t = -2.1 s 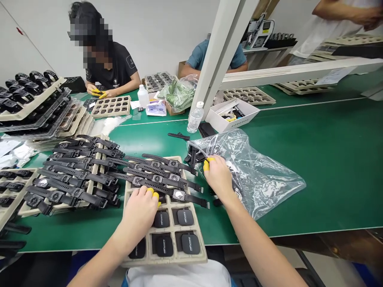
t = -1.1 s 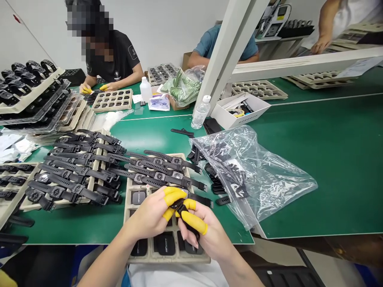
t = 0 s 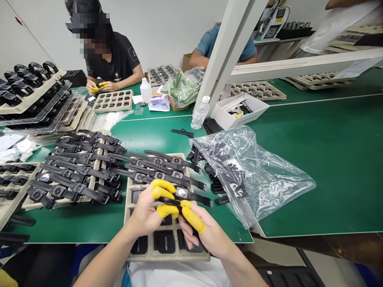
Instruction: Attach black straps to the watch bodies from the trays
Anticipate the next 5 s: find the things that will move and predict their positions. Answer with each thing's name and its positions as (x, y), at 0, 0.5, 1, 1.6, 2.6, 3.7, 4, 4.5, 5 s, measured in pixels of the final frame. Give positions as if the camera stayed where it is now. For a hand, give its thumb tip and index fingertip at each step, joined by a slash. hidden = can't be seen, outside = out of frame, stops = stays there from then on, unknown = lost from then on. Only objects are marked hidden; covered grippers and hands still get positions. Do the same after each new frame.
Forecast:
black square watch body: (167, 200) (168, 193) (177, 203) (177, 205) (177, 207) (160, 195) stops
black square watch body: (136, 196) (136, 196) (136, 196) (136, 196) (136, 196) (138, 197) (139, 198) (148, 192) (168, 199)
black perforated strap: (183, 209) (173, 217) (177, 230) (176, 232) hidden (130, 188) (130, 188) (130, 188) hidden
black buckle strap: hidden (186, 209) (189, 216) (189, 219) (194, 215) (179, 200) (179, 200) (179, 200) hidden
black perforated strap: hidden hidden hidden hidden hidden hidden hidden (213, 185) (179, 220)
left hand: (174, 204)/(172, 199) (169, 193)/(175, 184) (168, 206)/(188, 195) (166, 208)/(186, 197) (163, 209)/(180, 193) (133, 207)/(136, 204) (134, 201)/(134, 204) (149, 195)/(152, 190) (163, 203)/(180, 193)
right hand: (182, 208)/(180, 221) (181, 206)/(180, 212) (182, 203)/(178, 210) (182, 205)/(179, 212) (182, 217)/(180, 212) (193, 154)/(194, 151) (197, 156)/(197, 153) (210, 181)/(206, 177) (173, 209)/(169, 214)

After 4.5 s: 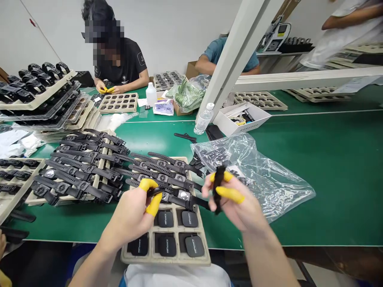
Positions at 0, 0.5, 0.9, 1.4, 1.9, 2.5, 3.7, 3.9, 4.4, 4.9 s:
black square watch body: (154, 192) (173, 200) (173, 199) (175, 202) (161, 199) (128, 176) (171, 201) (171, 203) (177, 204) (178, 207)
black perforated strap: (218, 189) (184, 220) (185, 216) (186, 217) (176, 207) (153, 199) (171, 226) (171, 229) (182, 236) hidden
black buckle strap: (218, 189) hidden hidden hidden hidden (180, 219) (181, 216) (182, 217) (187, 218) (178, 215)
left hand: (154, 196)/(157, 190) (166, 205)/(185, 195) (167, 203)/(183, 194) (173, 208)/(184, 198) (166, 200)/(163, 195) (138, 176)/(133, 172) (162, 207)/(180, 194) (162, 209)/(182, 197) (172, 213)/(186, 197) (172, 212)/(184, 201)
right hand: (215, 184)/(211, 180) (178, 210)/(172, 216) (180, 204)/(175, 212) (180, 204)/(177, 212) (177, 211)/(171, 219) (173, 214)/(172, 219) (176, 205)/(175, 214) (176, 206)/(174, 215) (178, 203)/(176, 210) (178, 205)/(176, 211)

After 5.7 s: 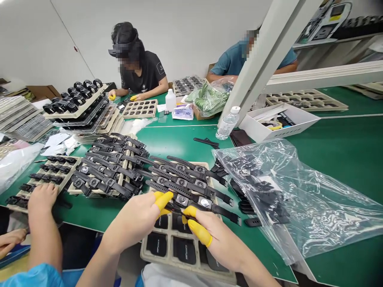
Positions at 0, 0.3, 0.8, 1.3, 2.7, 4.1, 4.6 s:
black square watch body: (171, 206) (174, 210) (161, 203) (160, 197) stops
black square watch body: hidden hidden hidden hidden (185, 194) (199, 208) (198, 209)
black buckle strap: (186, 214) (189, 216) (178, 214) (176, 203) hidden hidden hidden
black perforated strap: hidden hidden hidden hidden (203, 204) (212, 225) (211, 226)
left hand: (160, 207)/(172, 197) (161, 210)/(172, 202) (139, 200)/(153, 196) (139, 188)/(148, 192) (189, 198)/(190, 196) (195, 214)/(207, 201) (194, 214)/(206, 203)
right hand: (186, 219)/(185, 229) (184, 220)/(185, 233) (190, 221)/(187, 233) (195, 212)/(189, 213) (216, 216)/(219, 215) (204, 209)/(202, 219) (203, 210)/(198, 219)

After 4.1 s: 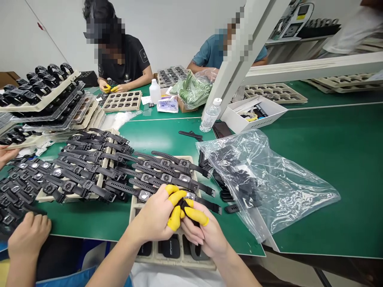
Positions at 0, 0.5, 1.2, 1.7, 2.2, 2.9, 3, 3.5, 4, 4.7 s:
black square watch body: (181, 204) (181, 205) (160, 187) (182, 207) (184, 213) (186, 214) (187, 214) (192, 221) (191, 222) (194, 220)
black perforated strap: (193, 221) (193, 221) (177, 225) (183, 239) hidden hidden hidden hidden (169, 214) (176, 212)
black buckle strap: hidden hidden (199, 224) (195, 225) (195, 228) (200, 231) (200, 232) (209, 232) (214, 233) (219, 230)
left hand: (178, 211)/(189, 196) (177, 211)/(188, 198) (164, 188)/(165, 177) (171, 213)/(193, 199) (180, 222)/(196, 208) (183, 223)/(196, 208) (184, 223)/(196, 209) (184, 228)/(202, 206) (164, 210)/(165, 213) (163, 230)/(165, 226)
right hand: (186, 206)/(184, 216) (185, 207)/(181, 216) (187, 215)/(187, 222) (186, 211)/(181, 219) (190, 213)/(185, 220) (191, 212)/(188, 220) (191, 212)/(187, 220) (193, 225)/(190, 227) (224, 232)/(214, 229) (201, 159)/(200, 155)

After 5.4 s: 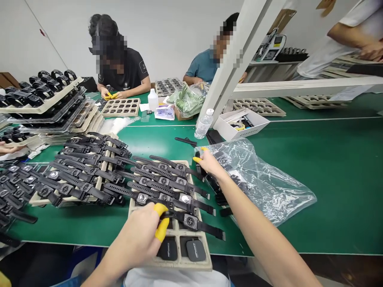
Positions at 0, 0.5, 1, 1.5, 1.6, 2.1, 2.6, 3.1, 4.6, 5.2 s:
black square watch body: (166, 215) (172, 193) (186, 209) (186, 209) (187, 210) (184, 210) (144, 179) (183, 210) (186, 216) (165, 220)
black perforated strap: (198, 163) (221, 195) (202, 213) (201, 215) (201, 215) (202, 221) (175, 206) (189, 233) hidden (155, 212)
black buckle strap: (198, 163) (221, 197) hidden hidden hidden hidden (188, 228) (194, 224) (202, 224) (180, 226)
left hand: (161, 222)/(164, 223) (174, 194)/(175, 190) (178, 213)/(195, 203) (179, 214)/(194, 202) (182, 217)/(195, 203) (185, 218)/(192, 204) (150, 177)/(146, 177) (173, 212)/(194, 202) (170, 220)/(190, 200) (139, 209)/(150, 213)
right hand: (193, 156)/(200, 151) (218, 188)/(213, 186) (188, 218)/(181, 226) (192, 210)/(188, 222) (192, 210)/(188, 222) (193, 212)/(187, 220) (185, 226)/(183, 233) (186, 216)/(180, 224) (187, 226)/(184, 221) (190, 229)/(187, 235)

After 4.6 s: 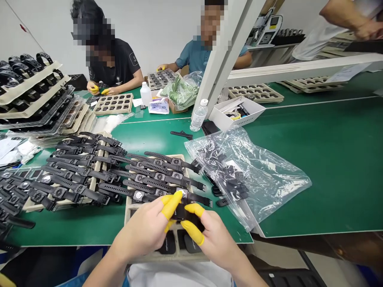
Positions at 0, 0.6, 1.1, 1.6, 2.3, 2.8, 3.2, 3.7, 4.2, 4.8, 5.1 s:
black square watch body: (181, 211) (161, 216) (159, 216) (159, 216) (159, 216) (159, 216) (159, 216) (159, 216) (159, 216) (159, 216) hidden
black square watch body: hidden (140, 220) (141, 218) (141, 218) (161, 190) (148, 185) (167, 201) (169, 203) (173, 205) (150, 200) (137, 184)
black perforated strap: hidden (145, 212) (130, 205) (130, 205) (130, 205) (130, 205) (130, 205) (130, 205) (130, 205) hidden hidden
black buckle strap: (195, 219) (176, 221) (178, 224) (178, 224) (178, 224) hidden hidden hidden hidden hidden hidden
black perforated strap: hidden hidden (197, 167) (200, 155) (183, 211) (179, 218) (175, 225) (181, 220) (184, 220) (169, 213) (158, 215)
black buckle strap: hidden hidden hidden (200, 155) (186, 212) (179, 218) hidden hidden hidden (180, 232) (187, 227)
left hand: (165, 216)/(184, 195) (136, 207)/(146, 210) (126, 233)/(133, 230) (134, 221)/(136, 221) (164, 190)/(166, 190) (154, 188)/(150, 185) (163, 207)/(178, 194) (165, 207)/(179, 196) (168, 212)/(180, 200) (155, 204)/(152, 197) (145, 186)/(142, 181)
right hand: (182, 221)/(180, 215) (187, 223)/(185, 228) (208, 169)/(199, 163) (214, 154)/(208, 150) (198, 218)/(193, 220) (179, 215)/(171, 206) (170, 216)/(165, 219) (177, 207)/(173, 214) (178, 206)/(176, 214) (172, 217)/(169, 230) (175, 221)/(176, 226)

